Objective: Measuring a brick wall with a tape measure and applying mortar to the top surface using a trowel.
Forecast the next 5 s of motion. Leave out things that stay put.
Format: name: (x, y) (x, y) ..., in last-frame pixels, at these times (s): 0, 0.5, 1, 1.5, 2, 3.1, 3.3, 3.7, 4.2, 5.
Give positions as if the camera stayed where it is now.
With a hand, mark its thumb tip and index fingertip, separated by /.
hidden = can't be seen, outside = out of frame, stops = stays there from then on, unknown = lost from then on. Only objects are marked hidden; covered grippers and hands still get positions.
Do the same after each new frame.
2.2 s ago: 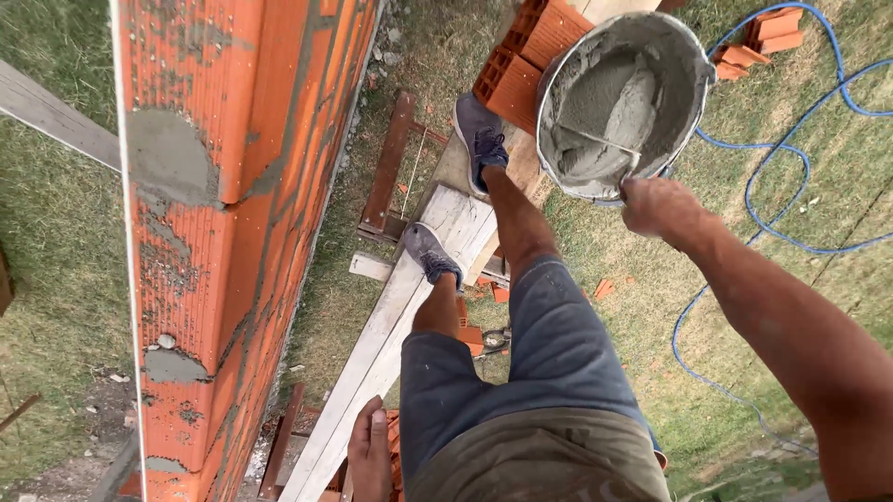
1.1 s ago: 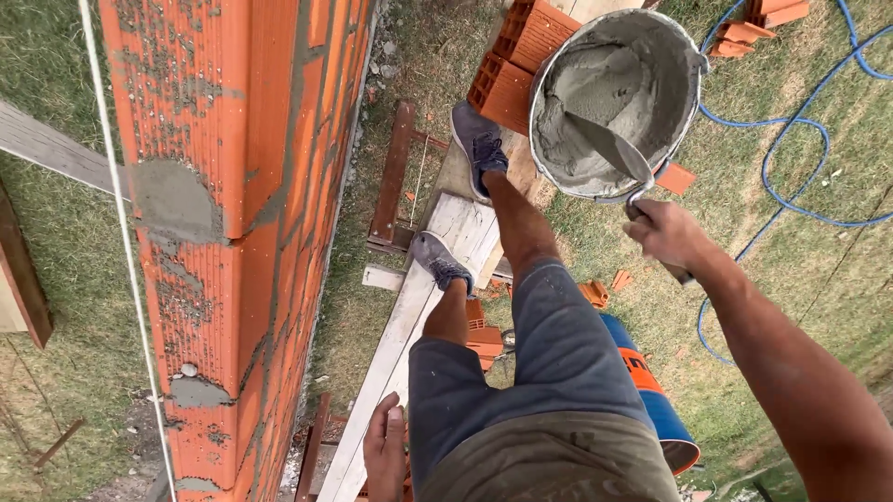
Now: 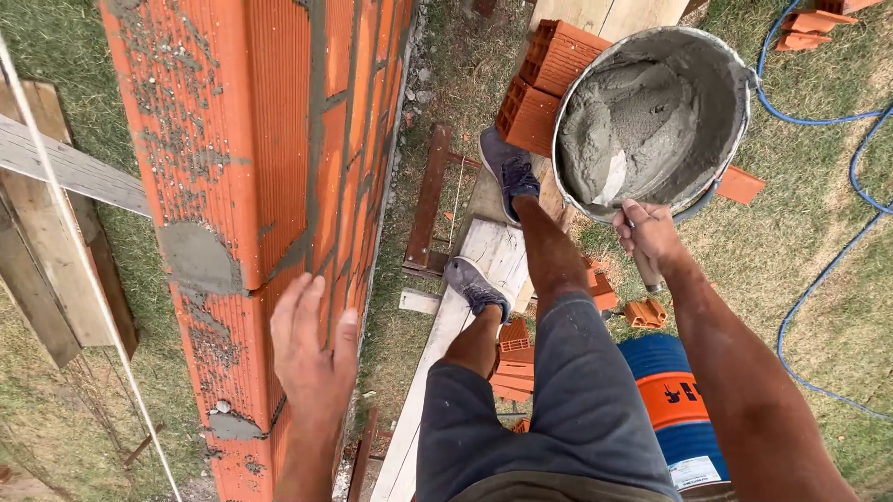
steel trowel with wooden handle: (614, 181) (671, 161) outside hidden hidden outside outside (707, 148) (636, 179) (650, 172)
left hand: (353, 312)/(324, 279) (223, 118)/(146, 79) (237, 88)/(153, 46) (255, 94)/(172, 56) (257, 94)/(172, 55) (246, 77)/(167, 41) (224, 55)/(145, 20) (237, 61)/(154, 24) (233, 58)/(151, 19) (232, 46)/(143, 9)
right hand: (625, 203)/(616, 227) (689, 191)/(669, 220) outside unknown

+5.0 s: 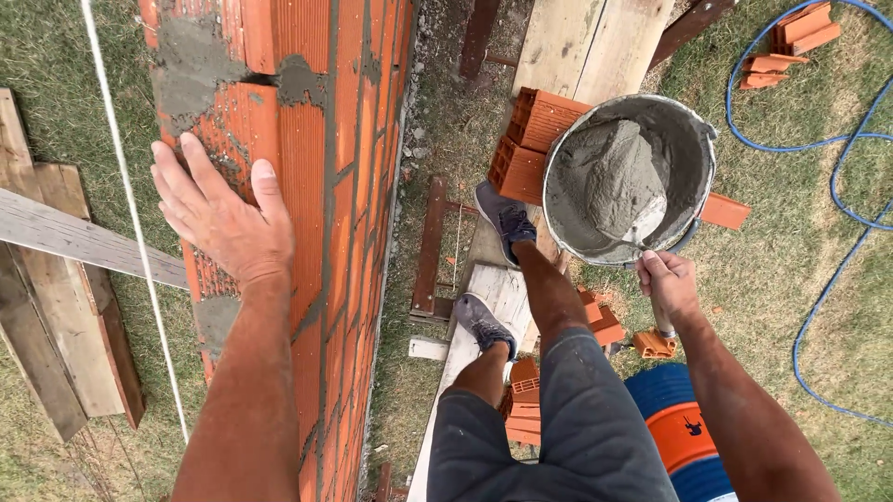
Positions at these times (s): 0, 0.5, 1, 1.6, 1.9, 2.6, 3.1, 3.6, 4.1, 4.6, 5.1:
steel trowel with wooden handle: (640, 223) (639, 240) (646, 178) outside outside outside outside (698, 205) (654, 220) (638, 220) (635, 233)
left hand: (259, 158)/(183, 136) (263, 160)/(186, 138) (272, 161)/(192, 138) (282, 165)/(208, 144) (281, 165)/(205, 144) (284, 169)/(206, 145) (283, 177)/(209, 156) (278, 160)/(206, 138) stops
right hand: (645, 253)/(637, 275) (647, 269)/(634, 287) (658, 224)/(638, 247) outside outside outside outside (723, 248)/(720, 259) (682, 261)/(691, 283) (645, 248)/(660, 260) (652, 264)/(662, 285)

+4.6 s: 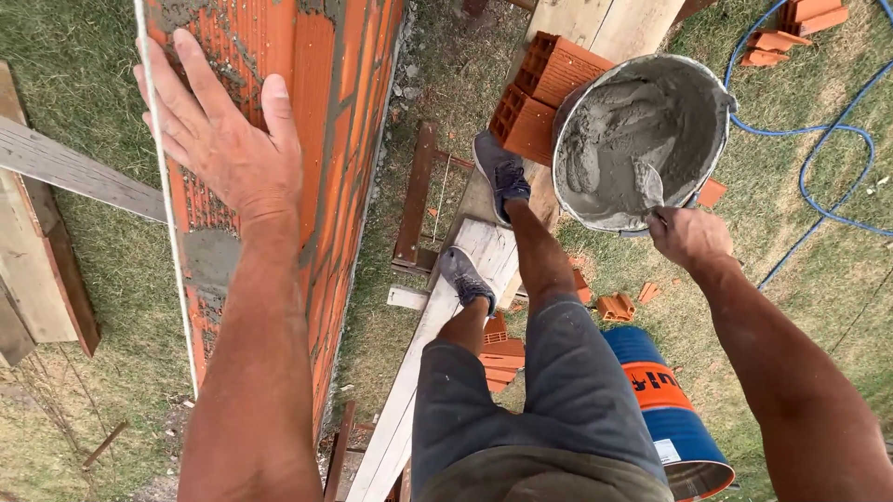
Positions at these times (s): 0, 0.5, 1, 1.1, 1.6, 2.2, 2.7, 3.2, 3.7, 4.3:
steel trowel with wooden handle: (647, 185) (640, 199) (671, 141) (648, 83) outside hidden hidden hidden hidden outside
left hand: (271, 74)/(176, 38) (275, 73)/(180, 29) (277, 76)/(182, 37) (281, 78)/(188, 40) (287, 96)/(197, 60) (292, 84)/(201, 46) (293, 77)/(198, 39) (293, 77)/(197, 39) (294, 81)/(201, 41) (286, 77)/(189, 41)
right hand: (651, 216)/(662, 229) (652, 233)/(658, 255) (697, 207)/(691, 215) (673, 166)/(664, 176) outside unknown

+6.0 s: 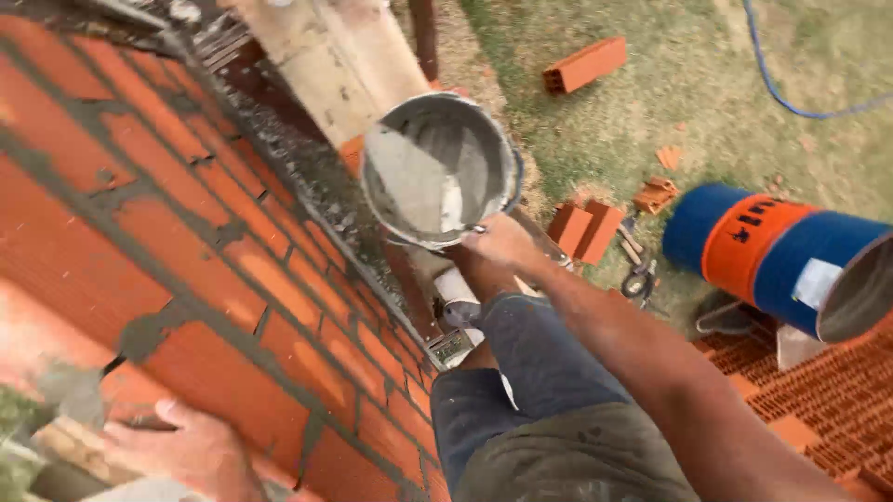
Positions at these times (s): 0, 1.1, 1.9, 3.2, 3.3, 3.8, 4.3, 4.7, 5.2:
steel trowel with wooden handle: (435, 202) (507, 114) (418, 152) (386, 151) (388, 156) (360, 231) (300, 319) (296, 326) (323, 347)
mortar bucket: (440, 170) (425, 174) (395, 210) (389, 219) (392, 221) (353, 281) (322, 340) (306, 321) (336, 331)
left hand: (153, 415)/(102, 444) (151, 426)/(100, 454) (155, 421)/(104, 451) (151, 417)/(100, 453) (153, 413)/(99, 453) (155, 416)/(101, 458) (153, 436)/(100, 473) (156, 434)/(102, 463) (353, 406)/(355, 358)
right hand: (457, 245)/(464, 252) (508, 167)/(513, 169) (443, 197)/(456, 212) (409, 190)/(425, 197) (407, 189)/(423, 198) (390, 255)/(398, 268) (337, 328)/(361, 333) (327, 330)/(341, 318) (342, 338)/(363, 334)

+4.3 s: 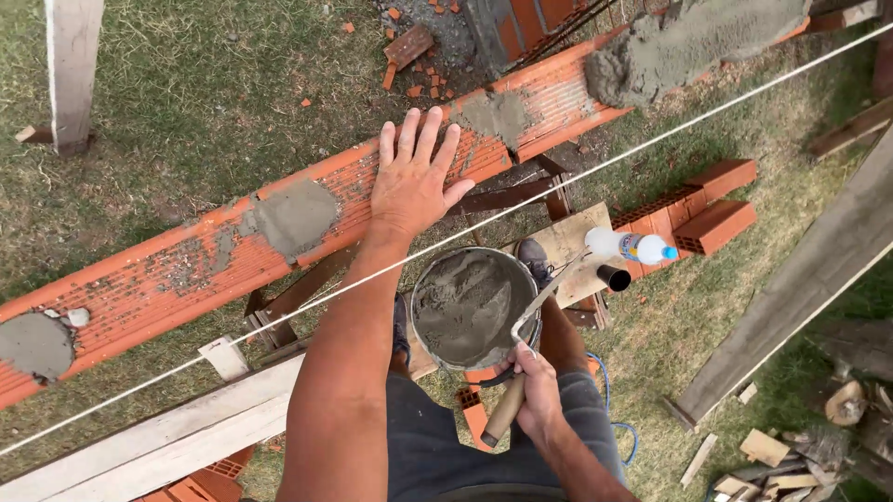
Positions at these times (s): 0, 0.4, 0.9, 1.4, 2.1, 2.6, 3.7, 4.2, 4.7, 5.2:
steel trowel with wooden handle: (530, 315) (491, 289) (477, 314) (347, 402) (445, 344) (444, 362) hidden outside outside (686, 17)
mortar bucket: (474, 308) (465, 294) (468, 287) (368, 355) (312, 391) (307, 402) stops
left hand: (471, 182)/(451, 127) (469, 182)/(451, 125) (438, 349)/(456, 338) (332, 444)/(382, 443) (281, 447)/(304, 443) outside/(277, 499) (530, 367)/(516, 350) (502, 414)/(488, 400) (508, 414)/(498, 399) (496, 425)/(485, 408)
right hand: (519, 344)/(522, 368) (496, 322)/(503, 334) (485, 332)/(490, 353) (381, 428)/(406, 443) (483, 380)/(490, 375) (483, 390)/(507, 395) unknown

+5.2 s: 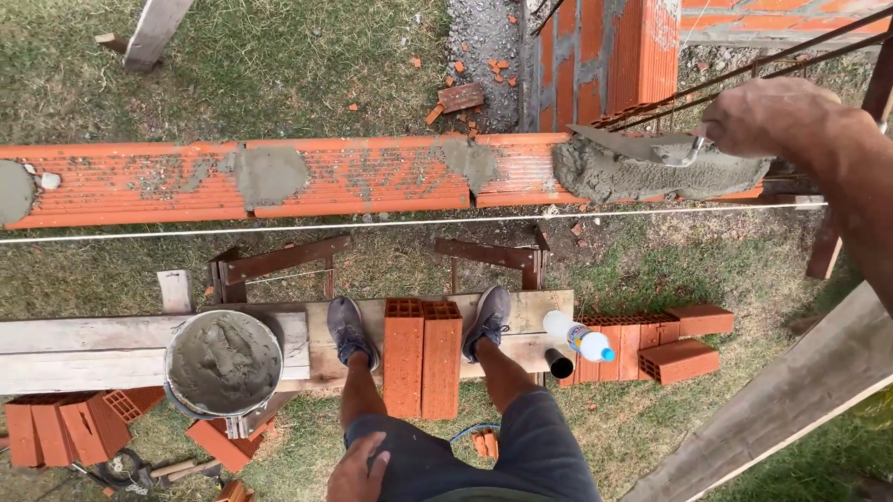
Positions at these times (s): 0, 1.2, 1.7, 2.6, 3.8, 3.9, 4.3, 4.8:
steel trowel with wooden handle: (656, 149) (688, 328) (688, 221) (713, 245) (702, 227) (712, 239) (687, 259) (783, 253)
left hand: (385, 452)/(382, 432) (338, 422)/(335, 408) (401, 421)/(395, 405) (445, 419)/(438, 398) (381, 430)/(379, 415) (385, 421)/(389, 411) (418, 433)/(414, 407) (288, 451)/(289, 427)
right hand: (710, 130)/(731, 148) (693, 382)/(681, 397) (700, 262)/(702, 262) (708, 282)/(700, 288) (717, 257)/(718, 266) (722, 270)/(722, 278) (693, 305)/(686, 318) (821, 293)/(803, 308)

